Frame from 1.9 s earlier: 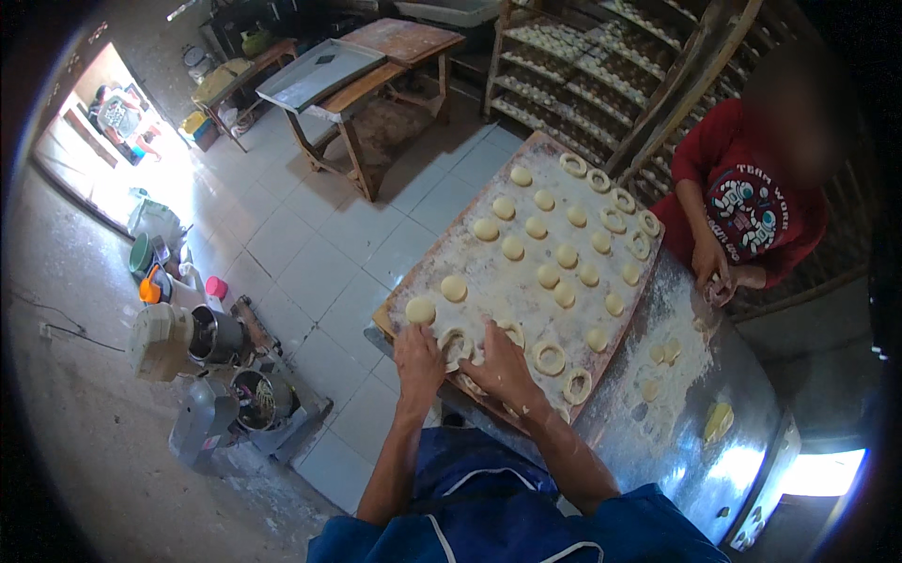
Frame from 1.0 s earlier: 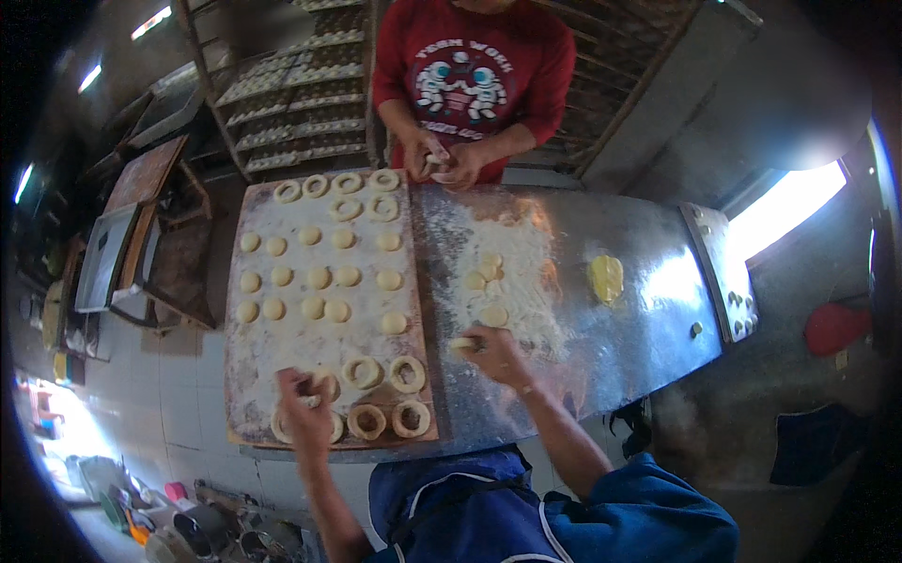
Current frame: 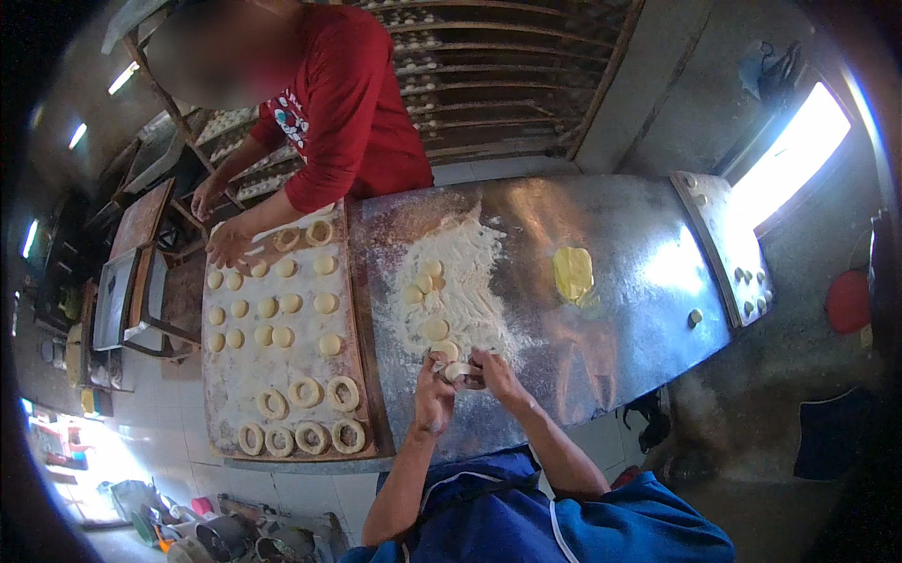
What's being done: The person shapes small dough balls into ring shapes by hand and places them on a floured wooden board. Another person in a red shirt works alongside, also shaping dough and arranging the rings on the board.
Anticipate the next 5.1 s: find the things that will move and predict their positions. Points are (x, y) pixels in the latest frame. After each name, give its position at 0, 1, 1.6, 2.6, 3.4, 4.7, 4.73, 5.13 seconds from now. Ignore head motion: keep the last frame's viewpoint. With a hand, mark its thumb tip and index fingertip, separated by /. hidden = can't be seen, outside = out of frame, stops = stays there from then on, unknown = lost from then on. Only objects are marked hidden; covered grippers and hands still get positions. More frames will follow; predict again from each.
dough piece: (457, 372) (340, 402) (246, 405) stops
dough piece: (445, 350) (445, 350) (445, 350) (447, 364) (432, 374) (222, 438) stops
left hand: (455, 372)/(452, 357) (318, 390)/(330, 400) (233, 391)/(233, 396) (447, 366)/(446, 358) (409, 359)/(422, 365) (207, 430)/(214, 432) (210, 429)/(213, 431) (218, 413)/(212, 409)
right hand: (479, 352)/(470, 363) (335, 386)/(353, 403) (257, 408)/(259, 384) (452, 372)/(464, 346) (439, 353)/(437, 376) (250, 441)/(242, 412) (259, 442)/(250, 412) (455, 335)/(456, 319)

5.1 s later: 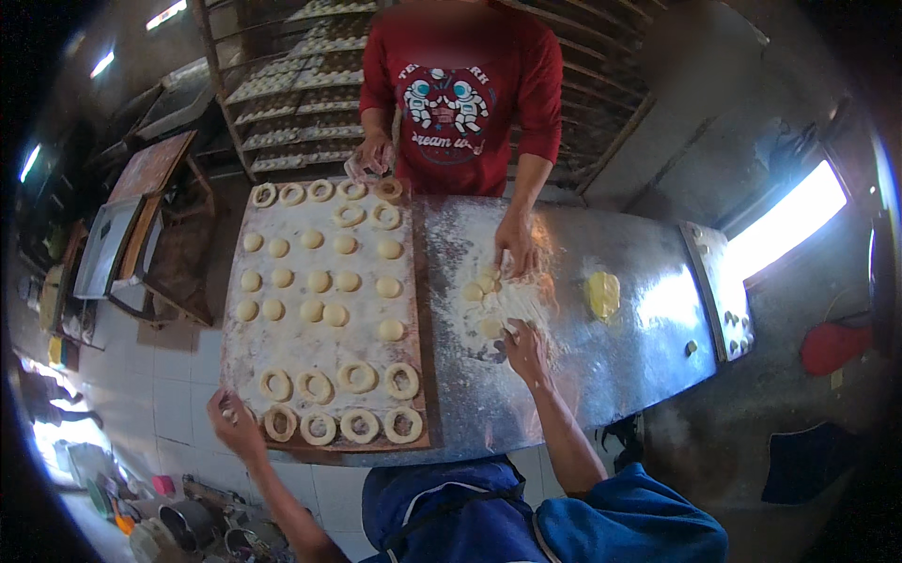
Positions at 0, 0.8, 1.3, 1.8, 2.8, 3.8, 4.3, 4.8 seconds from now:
dough piece: (490, 327) (507, 363) (498, 372) (419, 377) (240, 386) stops
dough piece: (390, 329) (390, 329) (390, 329) (390, 329) (393, 329) (518, 338) (499, 355) (446, 366)
dough piece: (335, 314) (335, 314) (335, 314) (335, 314) (302, 311) (493, 320) stops
left hand: (240, 394)/(231, 389) (504, 366)/(500, 354) (486, 365)/(477, 362) (396, 364)/(408, 374) (320, 323)/(310, 312) (512, 343)/(509, 339) (474, 343)/(477, 342) (428, 349)/(437, 362)
right hand: (502, 336)/(505, 322) (514, 374)/(517, 349) (505, 348)/(499, 374) (427, 355)/(427, 379) (395, 340)/(398, 320) (520, 346)/(530, 325) (507, 347)/(496, 351) (454, 348)/(450, 363)

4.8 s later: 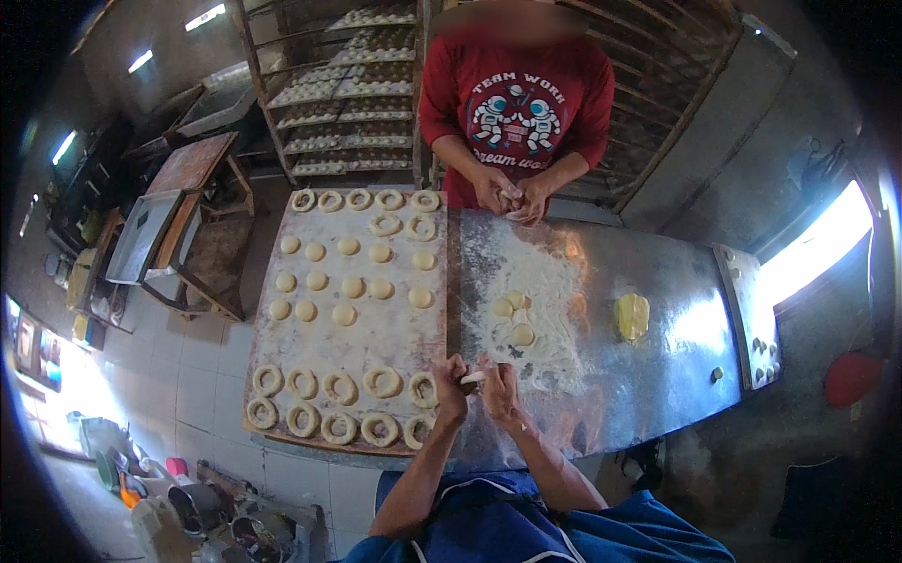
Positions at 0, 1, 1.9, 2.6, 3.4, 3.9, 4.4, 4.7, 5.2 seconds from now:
dough piece: (472, 377) (425, 365) (424, 343) stops
dough piece: (521, 335) (521, 335) (523, 355) (531, 365) (447, 375) (404, 368) (378, 346) stops
dough piece: (344, 314) (344, 314) (344, 314) (344, 314) (344, 314) (344, 314) (344, 314) (341, 313) (532, 348)
dough piece: (306, 310) (306, 310) (306, 310) (306, 310) (306, 310) (306, 310) (306, 310) (309, 309) (451, 337)
left hand: (455, 360)/(463, 373) (414, 343)/(412, 342) (523, 358)/(521, 348) (534, 366)/(525, 360) (436, 365)/(438, 364) (390, 354)/(396, 365) (378, 340)/(367, 331) (312, 323)/(306, 312) (448, 339)/(434, 323)
right hand: (481, 361)/(477, 375) (427, 364)/(432, 366) (532, 359)/(548, 337) (548, 359)/(536, 363) (448, 368)/(446, 365) (407, 364)/(407, 365) (391, 337)/(401, 315) (340, 319)/(350, 307) (522, 355)/(527, 344)

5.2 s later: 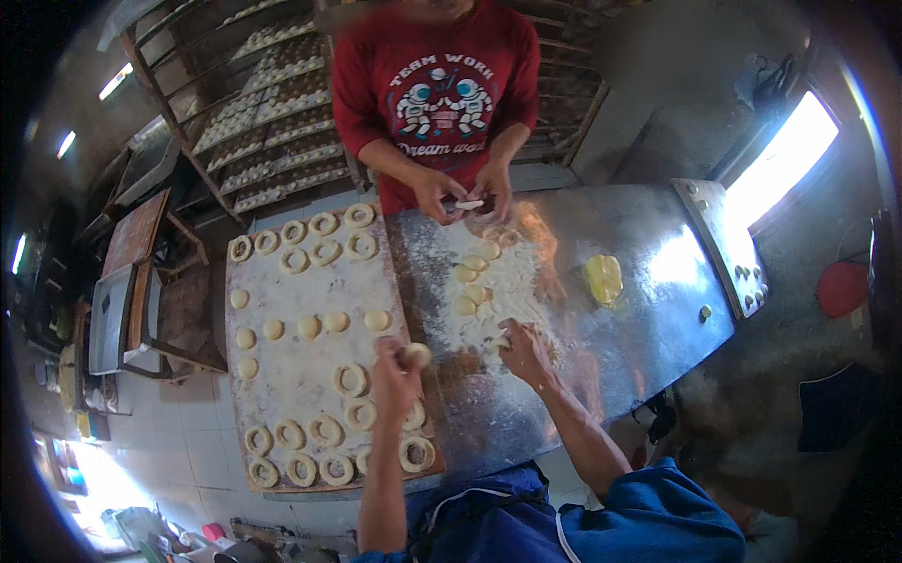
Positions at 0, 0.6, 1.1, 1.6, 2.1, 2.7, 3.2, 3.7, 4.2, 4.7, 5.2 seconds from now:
dough piece: (503, 342) (513, 351) (515, 362) (477, 378) (375, 408) (308, 384) stops
dough piece: (416, 355) (487, 344) (487, 344) (487, 344) (487, 344) (487, 344) (493, 357) (511, 366) (486, 377) (384, 407) (299, 420)
left hand: (413, 357)/(396, 345) (510, 354)/(509, 347) (493, 355)/(494, 354) (461, 362)/(466, 375) (356, 392)/(372, 399) (302, 383)/(293, 375) (497, 366)/(489, 358) (513, 374)/(508, 364) (473, 371)/(474, 378) (365, 397)/(374, 400) (272, 414)/(285, 412)
right hand: (496, 350)/(498, 337) (518, 357)/(525, 334) (531, 339)/(511, 344) (483, 352)/(475, 367) (378, 402)/(390, 399) (425, 367)/(425, 344) (502, 359)/(505, 344) (524, 365)/(508, 348) (493, 367)/(482, 359) (390, 399)/(385, 395) (291, 409)/(303, 420)

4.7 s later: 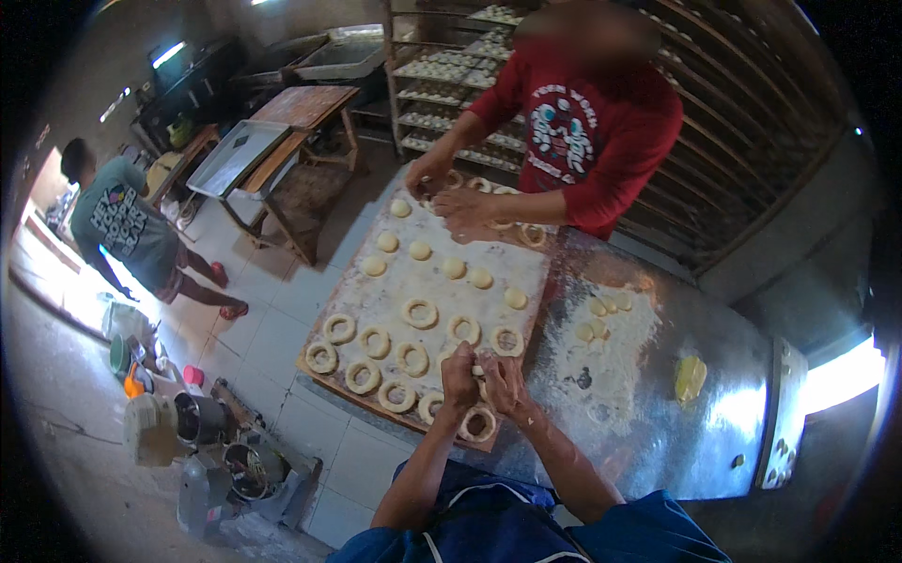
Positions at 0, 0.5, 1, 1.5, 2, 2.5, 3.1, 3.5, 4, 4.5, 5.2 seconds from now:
dough piece: (478, 370) (399, 333) (392, 310) (387, 305) stops
dough piece: (374, 265) (374, 265) (374, 269) (559, 353) (612, 392) (598, 404) (535, 380) (460, 356) (358, 291) stops
dough piece: (516, 297) (516, 297) (516, 297) (516, 297) (516, 297) (516, 297) (516, 297) (516, 297) (516, 297) (516, 299) (599, 377)
left hand: (471, 351)/(474, 359) (378, 313)/(387, 320) (382, 301)/(377, 294) (421, 333)/(418, 326) (609, 396)/(605, 389) (596, 417)/(597, 399) (519, 361)/(523, 375) (448, 335)/(449, 349) (341, 287)/(346, 293) (451, 283)/(452, 273) (593, 378)/(594, 363)
right hand: (491, 366)/(486, 360) (409, 319)/(405, 336) (379, 276)/(376, 260) (556, 362)/(562, 352) (608, 400)/(625, 391) (610, 396)/(597, 396) (548, 363)/(537, 389) (471, 345)/(473, 358) (359, 303)/(371, 292) (515, 305)/(528, 294) (611, 378)/(619, 372)

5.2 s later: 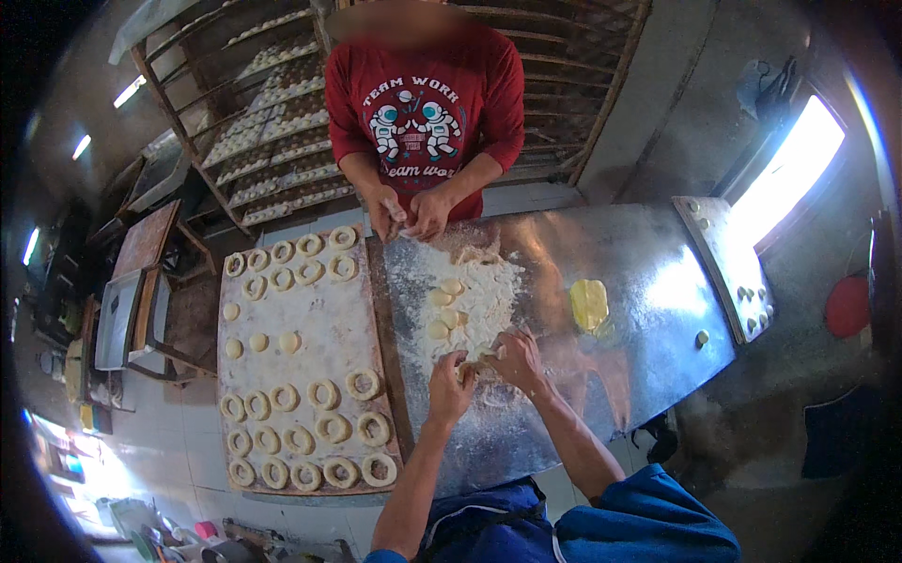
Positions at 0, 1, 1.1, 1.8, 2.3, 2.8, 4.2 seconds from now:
dough piece: (475, 365) (463, 391) (457, 388) (376, 388) (353, 381) (362, 343) (359, 345)
dough piece: (313, 338) (313, 338) (313, 338) (313, 338) (313, 338) (313, 338) (479, 382)
left hand: (470, 368)/(463, 353) (451, 379)/(451, 384) (434, 381)/(442, 385) (377, 371)/(378, 382) (355, 367)/(354, 371) (359, 335)/(350, 330) (463, 369)/(461, 370)
right hand: (494, 355)/(499, 344) (467, 373)/(466, 377) (463, 372)/(461, 376) (381, 376)/(394, 391) (362, 371)/(373, 383) (465, 372)/(476, 353) (481, 366)/(474, 370)

